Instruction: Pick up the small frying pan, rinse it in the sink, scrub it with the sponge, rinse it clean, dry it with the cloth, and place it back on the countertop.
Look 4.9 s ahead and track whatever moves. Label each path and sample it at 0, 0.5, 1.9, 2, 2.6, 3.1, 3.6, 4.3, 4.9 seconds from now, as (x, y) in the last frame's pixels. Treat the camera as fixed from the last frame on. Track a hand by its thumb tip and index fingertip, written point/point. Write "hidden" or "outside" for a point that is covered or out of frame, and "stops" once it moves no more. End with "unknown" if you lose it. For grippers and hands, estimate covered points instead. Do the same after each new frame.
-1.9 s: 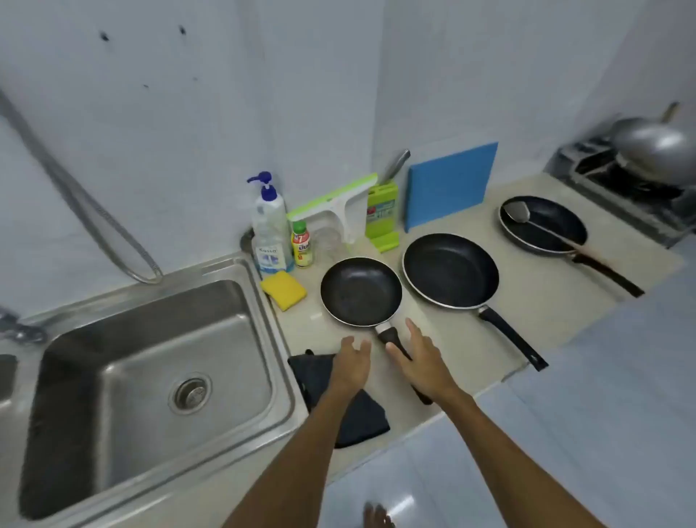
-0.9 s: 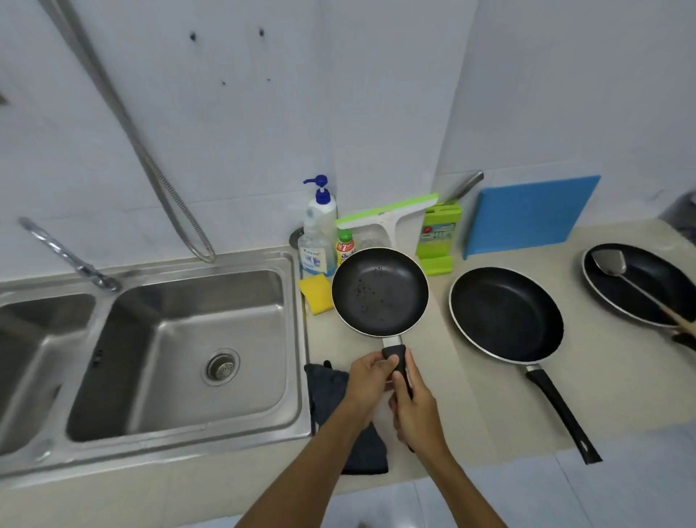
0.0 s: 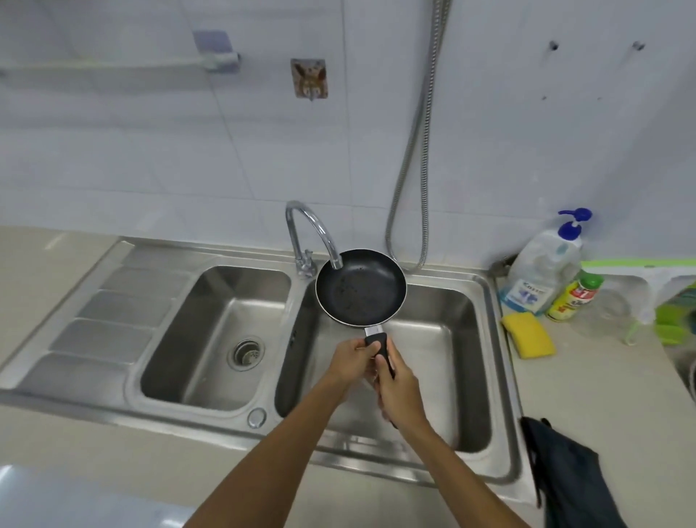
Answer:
small black frying pan: (361, 288) (353, 296) (353, 304) (353, 304) (358, 305) (357, 308) (365, 310) (385, 313) (367, 320)
yellow sponge: (529, 334) (529, 334) (529, 334) (529, 334) (529, 334) (529, 334) (529, 334) (502, 325) (415, 304)
left hand: (376, 349)/(383, 354) (301, 300)/(298, 307) (289, 279)/(304, 266) (289, 278)/(302, 266) (305, 250)/(304, 248) (359, 337)/(350, 365) (396, 357)/(398, 377) (410, 359)/(406, 384) (358, 373)/(346, 389)
right hand: (382, 357)/(387, 332) (372, 359)/(379, 337) (373, 362)/(380, 345) (373, 362)/(380, 343) (380, 364)/(387, 345) (379, 370)/(378, 354) (389, 379)/(383, 374) (503, 335)/(508, 320) (409, 317)/(414, 298)

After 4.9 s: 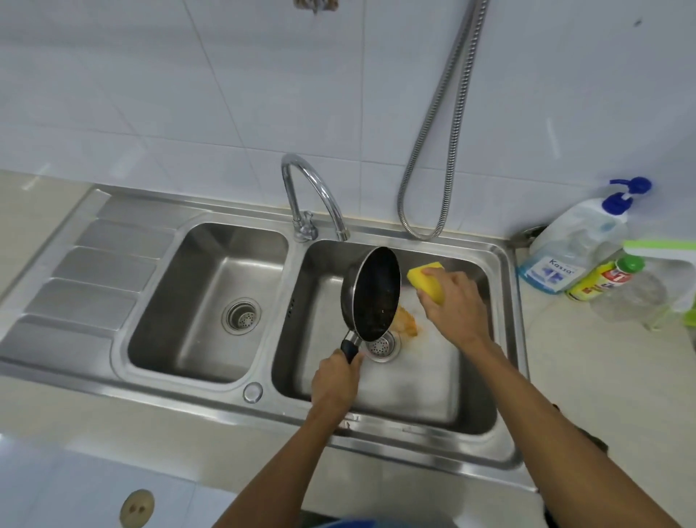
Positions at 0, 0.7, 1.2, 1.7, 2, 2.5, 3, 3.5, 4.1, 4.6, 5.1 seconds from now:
small black frying pan: (372, 294) (385, 292) (388, 287) (386, 284) (375, 272) (371, 279) (389, 286) (393, 292) (374, 288) (361, 282) (379, 289)
yellow sponge: (427, 281) (352, 308) (355, 299) (364, 302) (340, 286) (375, 262) (359, 276) (366, 301) (375, 305) (347, 311) (493, 298)
left hand: (361, 351)/(347, 365) (375, 354)/(357, 370) (382, 349)/(369, 364) (379, 345)/(365, 358) (365, 343)/(360, 351) (370, 340)/(349, 352) (389, 346)/(370, 360) (390, 352)/(370, 368) (373, 345)/(357, 359) (361, 340)/(344, 353) (386, 347)/(369, 358)
right hand: (421, 296)/(428, 274) (359, 317)/(361, 320) (358, 310)/(354, 305) (357, 315)/(364, 300) (352, 309)/(341, 286) (382, 284)/(381, 257) (373, 299)/(363, 272) (375, 312)/(378, 304) (380, 313)/(369, 303) (353, 320)/(357, 320) (500, 308)/(501, 301)

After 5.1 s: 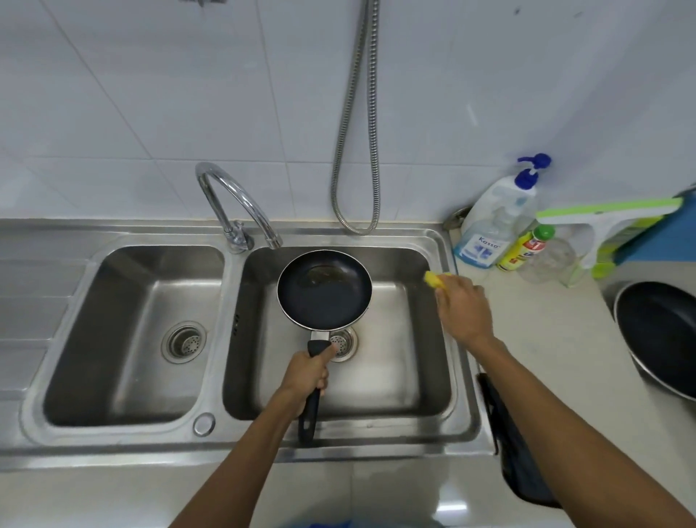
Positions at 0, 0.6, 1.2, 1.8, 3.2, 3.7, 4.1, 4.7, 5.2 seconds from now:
small black frying pan: (324, 291) (345, 299) (347, 296) (329, 300) (314, 293) (299, 284) (308, 281) (307, 283) (318, 284)
yellow sponge: (435, 281) (483, 287) (485, 297) stops
chrome faucet handle: (240, 237) (240, 237) (240, 237) (240, 237) (245, 222) (243, 245) stops
left hand: (340, 348)/(324, 362) (366, 354)/(353, 370) (340, 332)/(367, 367) (340, 331)/(369, 364) (239, 247)/(242, 218) (228, 280)/(231, 245) (231, 298)/(231, 254) (234, 307)/(234, 264) (248, 291)/(234, 263)
right hand: (442, 290)/(443, 283) (455, 303)/(472, 281) (353, 340)/(358, 369) (342, 348)/(337, 366) (340, 349)/(333, 359) (323, 340)/(316, 352) (330, 337)/(322, 346) (331, 340)/(324, 349) (342, 340)/(334, 348)

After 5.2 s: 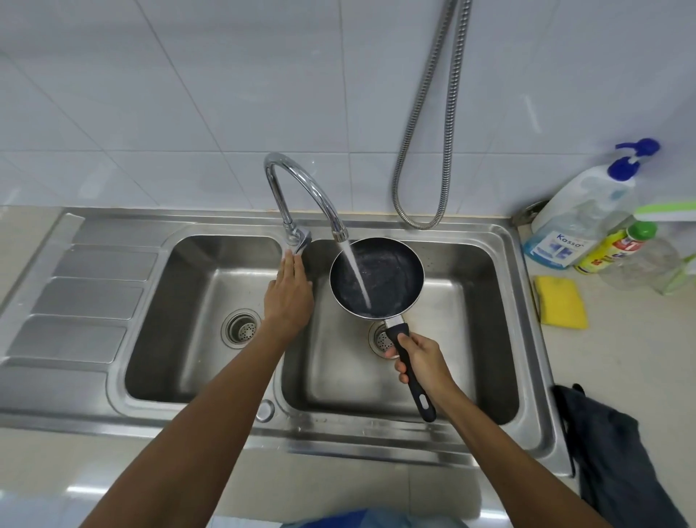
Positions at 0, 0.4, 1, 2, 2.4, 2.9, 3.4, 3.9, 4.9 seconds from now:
small black frying pan: (376, 279) (372, 286) (366, 289) (352, 293) (342, 294) (358, 309) (396, 321) (418, 306) (413, 301)
dark grey and blue cloth: (613, 459) (613, 459) (613, 459) (613, 459) (613, 459) (613, 459) (613, 459) (618, 465) (490, 307)
left hand: (307, 283)/(293, 255) (296, 276)/(292, 258) (279, 247)/(293, 238) (307, 239)/(301, 223) (301, 298)/(297, 295) (375, 350)/(387, 383) (421, 373)/(428, 382) (426, 362)/(425, 374) (411, 371)/(400, 388)
right hand: (401, 338)/(392, 346) (401, 345)/(391, 354) (397, 347)/(389, 357) (390, 346)/(370, 359) (380, 347)/(356, 361) (383, 359)/(372, 379) (473, 369)/(475, 360) (572, 457)/(607, 417) (492, 291)/(508, 255)

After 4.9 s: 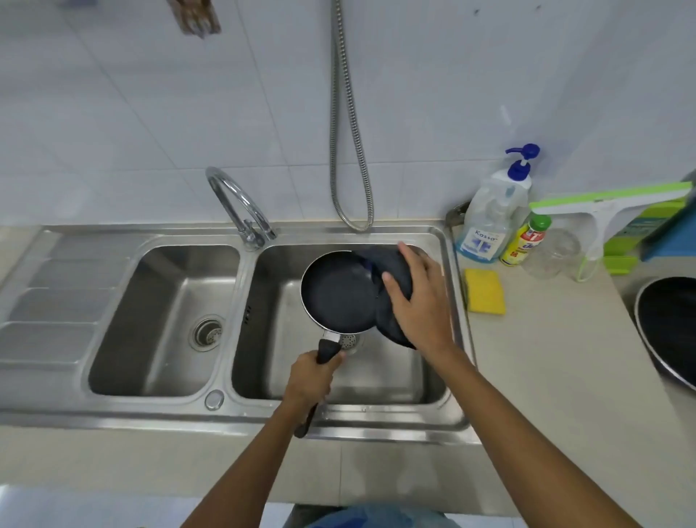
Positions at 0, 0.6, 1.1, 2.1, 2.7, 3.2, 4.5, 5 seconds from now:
small black frying pan: (344, 293) (351, 273) (346, 281) (338, 292) (332, 281) (341, 290) (336, 274) (322, 262)
dark grey and blue cloth: (391, 288) (327, 268) (351, 304) (342, 314) (419, 290) (337, 264) (380, 276) (390, 279)
left hand: (342, 355)/(332, 370) (338, 344)/(331, 355) (339, 340)/(327, 357) (332, 347)/(322, 363) (343, 335)/(344, 344) (363, 363)/(365, 363) (364, 346)/(360, 350) (330, 329)/(317, 336)
right hand: (391, 274)/(404, 243) (321, 296)/(319, 273) (356, 315)/(341, 302) (349, 320)/(328, 306) (412, 270)/(405, 283) (324, 280)/(333, 256) (374, 269)/(370, 270) (389, 266)/(384, 266)

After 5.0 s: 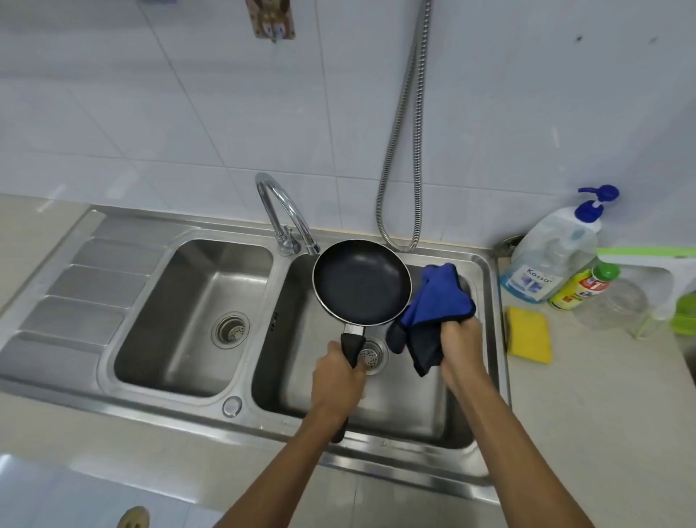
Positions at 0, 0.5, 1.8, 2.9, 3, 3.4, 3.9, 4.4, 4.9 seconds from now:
small black frying pan: (362, 283) (365, 282) (395, 306) (411, 331) (431, 340) (569, 371) outside outside (695, 440)
dark grey and blue cloth: (434, 314) (366, 301) (519, 442) (516, 449) stops
left hand: (362, 356)/(347, 361) (355, 359)/(338, 365) (398, 373)/(387, 381) (413, 406)/(427, 405) (431, 419)/(443, 414) (580, 479)/(586, 461) outside outside outside/(694, 515)
right hand: (435, 300)/(430, 300) (362, 311)/(353, 300) (494, 454)/(500, 426) (426, 448)/(427, 418) (440, 463)/(445, 426) (570, 517)/(587, 475) outside outside outside

